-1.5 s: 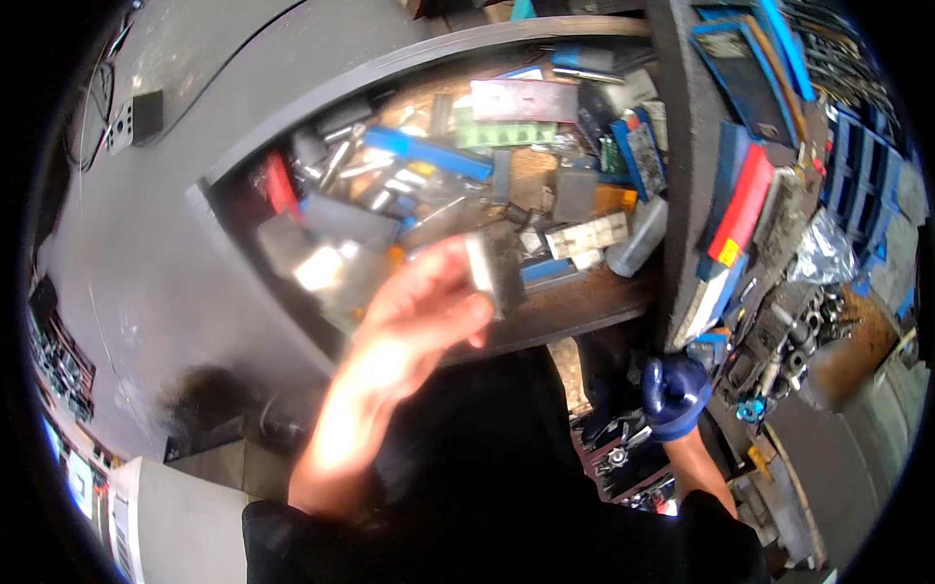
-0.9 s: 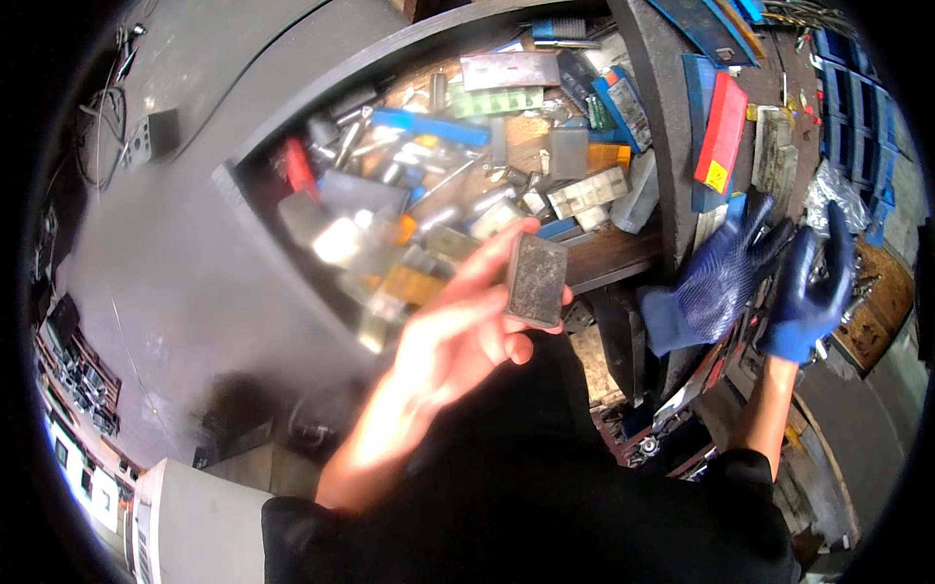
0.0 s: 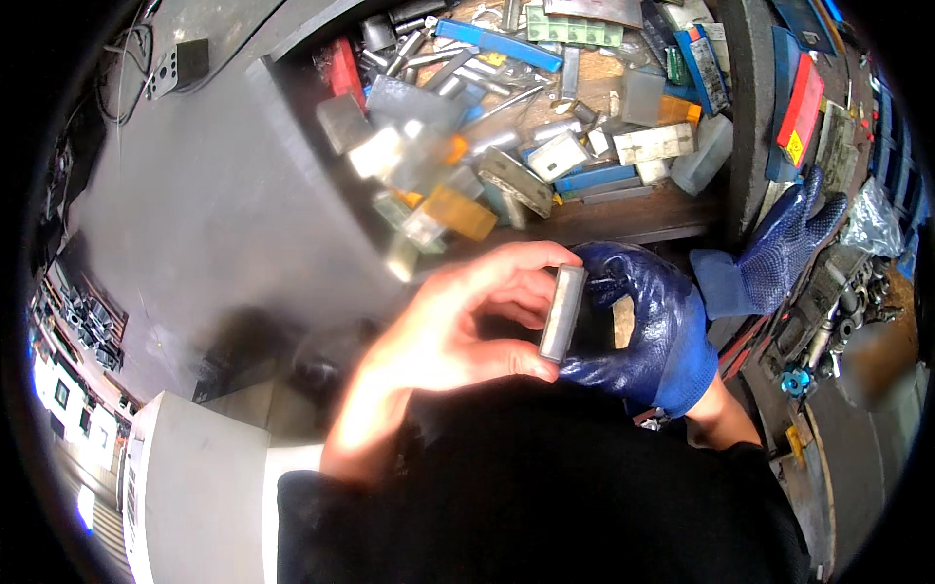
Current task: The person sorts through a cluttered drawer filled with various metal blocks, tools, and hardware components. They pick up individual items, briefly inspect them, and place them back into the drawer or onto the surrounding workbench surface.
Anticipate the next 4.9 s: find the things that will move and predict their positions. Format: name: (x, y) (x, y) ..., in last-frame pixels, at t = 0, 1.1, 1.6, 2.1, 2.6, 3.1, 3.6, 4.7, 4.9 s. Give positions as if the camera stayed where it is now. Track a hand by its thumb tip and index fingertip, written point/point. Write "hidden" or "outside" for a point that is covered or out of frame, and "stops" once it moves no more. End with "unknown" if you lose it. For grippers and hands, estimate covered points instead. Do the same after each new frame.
small case with white label: (562, 311) (585, 112) (626, 63) stops
small off-white insert case: (557, 156) (557, 156) (557, 156) (566, 160) (670, 181) (659, 177) stops
small blue insert case: hidden hidden hidden hidden hidden (567, 159) (568, 193) (684, 117) (684, 117)
left hand: (545, 394)/(568, 255) (591, 147)/(570, 117) (528, 205)/(532, 176) (549, 178)/(541, 149) (625, 195)/(623, 162) (538, 180)/(544, 157) (537, 204)/(555, 182) (551, 205)/(558, 181) (565, 206)/(577, 189)
right hand: (560, 360)/(582, 256) (576, 256)/(603, 197) (603, 246)/(609, 210) (606, 243)/(611, 210) (609, 249)/(619, 215) (613, 240)/(617, 208) (609, 242)/(618, 207) (621, 239)/(624, 208) (623, 239)/(624, 211)

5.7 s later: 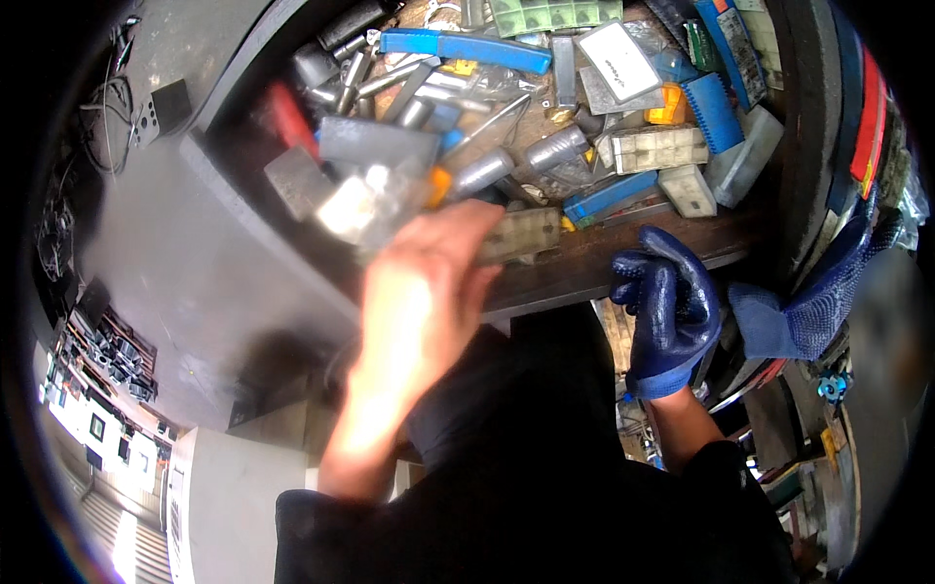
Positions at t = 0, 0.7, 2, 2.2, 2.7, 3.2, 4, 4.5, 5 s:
long grimy translucent insert case: (519, 234) (561, 281) (552, 302) (560, 282) (554, 199) stops
teal insert case with sliding lid: hidden hidden hidden hidden hidden (458, 230) (468, 241) (530, 263) (504, 277)
left hand: (482, 271)/(493, 209) (513, 306)/(523, 249) (513, 328)/(519, 267) (523, 305)/(531, 247) (477, 229)/(458, 182) (452, 283)/(459, 257) (482, 333)/(497, 325) (476, 309)/(442, 249) (471, 316)/(448, 245)
right hand: (656, 268)/(651, 235) (608, 281)/(616, 260) (602, 290)/(592, 277) (616, 273)/(608, 243) (697, 289)/(665, 239) (614, 280)/(599, 243) (494, 273)/(504, 227) (589, 275)/(568, 240) (545, 275)/(550, 226)

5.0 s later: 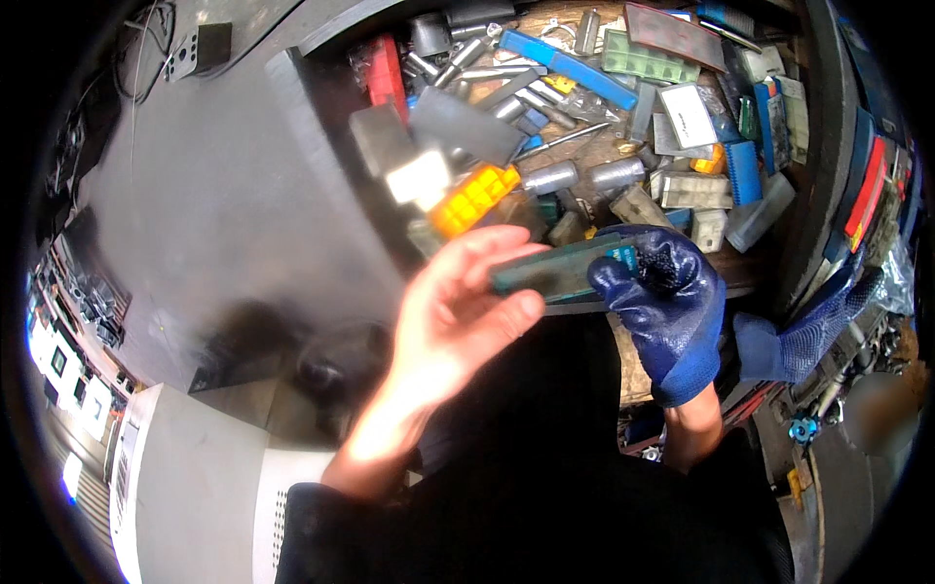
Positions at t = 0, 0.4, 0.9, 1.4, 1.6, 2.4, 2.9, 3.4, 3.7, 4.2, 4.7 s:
teal insert case with sliding lid: (567, 272) (583, 254) (577, 253) (587, 246) (588, 248) (591, 257) (595, 257) (587, 253) stops
left hand: (534, 301)/(523, 233) (503, 284)/(512, 239) (492, 286)/(502, 237) (518, 272)/(524, 227) (519, 269)/(527, 225) (534, 265)/(545, 235) (531, 266)/(546, 244) (532, 263)/(541, 234) (548, 269)/(552, 227) (546, 263)/(559, 235) (580, 281)/(583, 237)
right hand: (599, 276)/(610, 236) (650, 254)/(660, 219) (681, 238)/(686, 209) (644, 242)/(645, 219) (649, 243)/(643, 224) (657, 250)/(644, 249) (673, 256)/(659, 256) (635, 253)/(626, 252) (630, 250)/(623, 239) (635, 248)/(624, 249) (629, 251)/(631, 234)

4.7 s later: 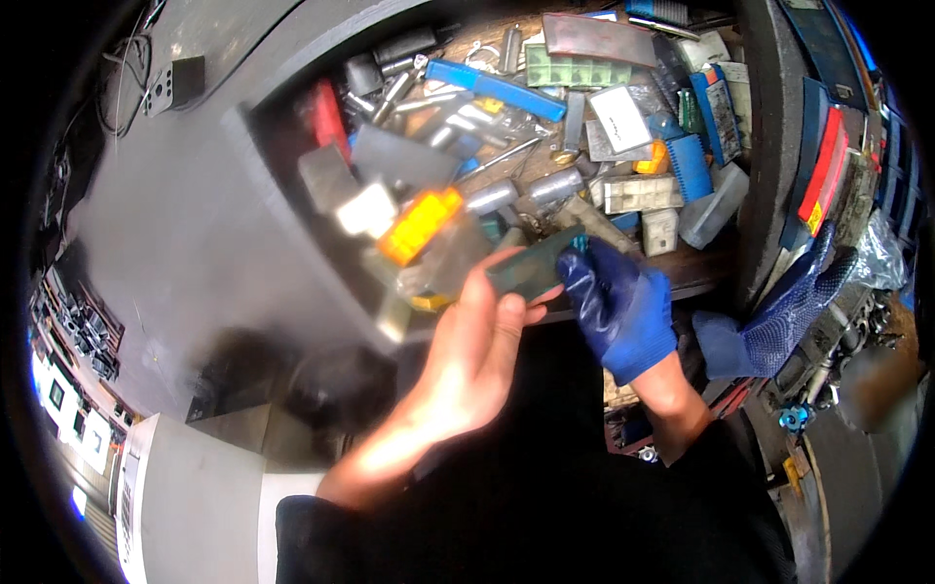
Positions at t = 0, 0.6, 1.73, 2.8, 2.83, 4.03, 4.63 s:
teal insert case with sliding lid: (538, 264) (693, 159) stops
blue insert case with dark gray lid: (405, 159) (405, 159) (375, 140) (444, 168) (450, 178) (514, 236) (522, 240)
left hand: (518, 296)/(524, 252) (622, 196)/(593, 116) (440, 161)/(421, 118) (419, 225)/(418, 190) (419, 227)/(418, 194) (454, 289)/(456, 247) (464, 303)/(461, 250)
right hand: (574, 261)/(577, 244) (678, 286)/(683, 245) (579, 266)/(578, 221) (453, 257)/(460, 219) (457, 256)/(465, 214) (573, 186)/(580, 161) (587, 184)/(597, 138)

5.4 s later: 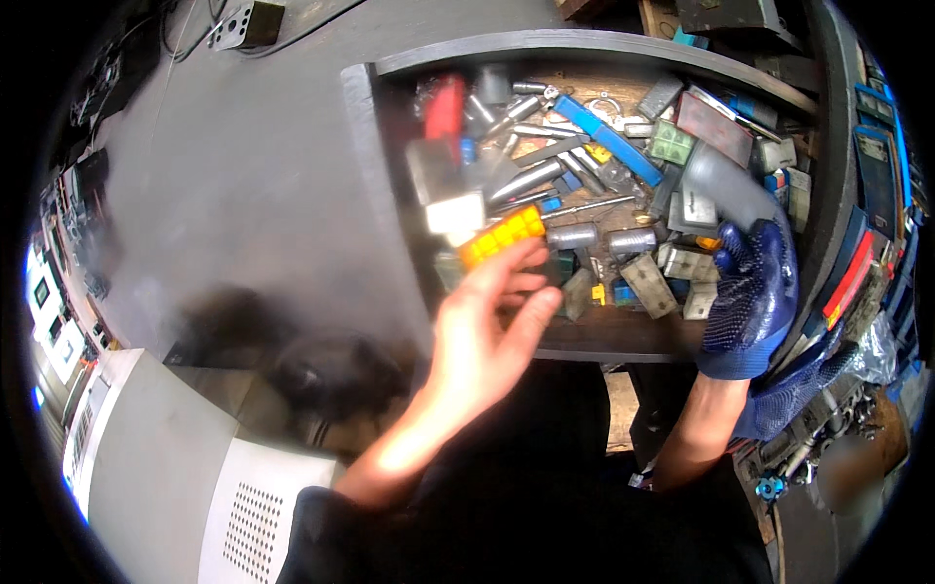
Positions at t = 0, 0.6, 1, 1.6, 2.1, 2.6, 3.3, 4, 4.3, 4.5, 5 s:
blue insert case with dark gray lid: (735, 190) (745, 164) stops
gray case with printed label: (435, 169) (434, 178) (615, 125) (658, 105) (658, 105) (658, 105) (658, 105) hidden hidden hidden hidden
flat gray plastic lid: hidden hidden (486, 174) (497, 180) (599, 107) (614, 128) stops
bright orange insert case: (503, 237) (503, 237) (503, 237) (503, 237) (503, 237) (505, 255) (542, 118) stops
shiny clear plastic case: hidden hidden (492, 282) (492, 282) (492, 282) (492, 282) (504, 275) (664, 107) stops
clear case of square inserts: hidden hidden hidden hidden hidden hidden hidden (505, 286) (500, 285) (494, 269) (625, 310)
small yellowish translucent case: (577, 293) (577, 293) (577, 293) (577, 293) (577, 293) (577, 293) (577, 293) (577, 293) (586, 290) (617, 278) (673, 168)
left hand: (548, 295)/(530, 236) (441, 294)/(428, 261) (434, 301)/(425, 270) (451, 314)/(446, 283) (459, 321)/(454, 290) (480, 343)/(475, 300) (484, 355)/(481, 312) (481, 317)/(465, 298) (482, 311)/(472, 306) (471, 302)/(465, 294) (601, 340)/(588, 321)
right hand: (760, 238)/(760, 210) (460, 205)/(462, 148) (647, 162)/(639, 141) (510, 197)/(521, 171) (649, 209)/(645, 189) (548, 254)/(543, 217) (555, 270)/(554, 226) (592, 287)/(604, 260) (590, 296)/(605, 273) (643, 286)/(647, 266) (723, 300)/(714, 260)

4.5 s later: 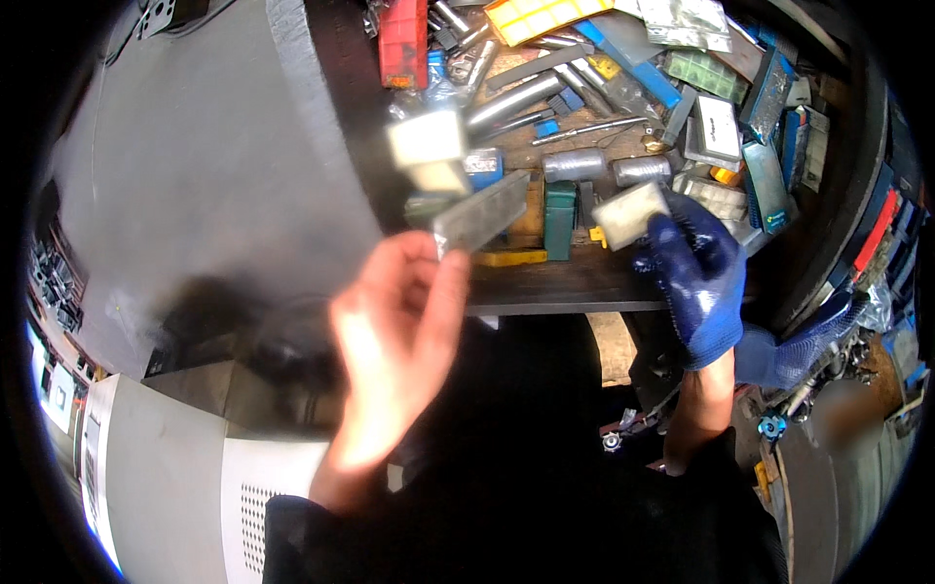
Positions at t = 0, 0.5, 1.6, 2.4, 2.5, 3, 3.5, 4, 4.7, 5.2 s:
clear case of square inserts: (482, 213) (642, 252) (620, 224) stops
small yellowish translucent case: (631, 215) (698, 89) stops
yellow insert case: (511, 258) (511, 258) (489, 218) (497, 171) stops
grimy amber insert case: (526, 212) (526, 212) hidden (653, 171) (661, 171) (664, 150) stops
small case of triangular inserts: hidden (426, 284) (426, 284) (426, 284) (426, 284) (426, 284) (451, 310) (478, 313) (494, 337) (506, 346)
left hand: (457, 258)/(447, 248) (614, 288)/(595, 266) (504, 322)/(491, 286) (498, 337)/(489, 301) (495, 345)/(486, 309) (413, 333)/(402, 324) (456, 345)/(433, 277) (484, 357)/(452, 276) (498, 371)/(482, 297) (511, 380)/(505, 310)
right hand: (659, 224)/(657, 200) (759, 244)/(741, 196) (509, 232)/(522, 205) (696, 173)/(706, 133) (708, 171)/(724, 127) (436, 316)/(453, 260) (518, 325)/(477, 293) (523, 337)/(499, 270) (532, 365)/(513, 300) (543, 377)/(531, 322)

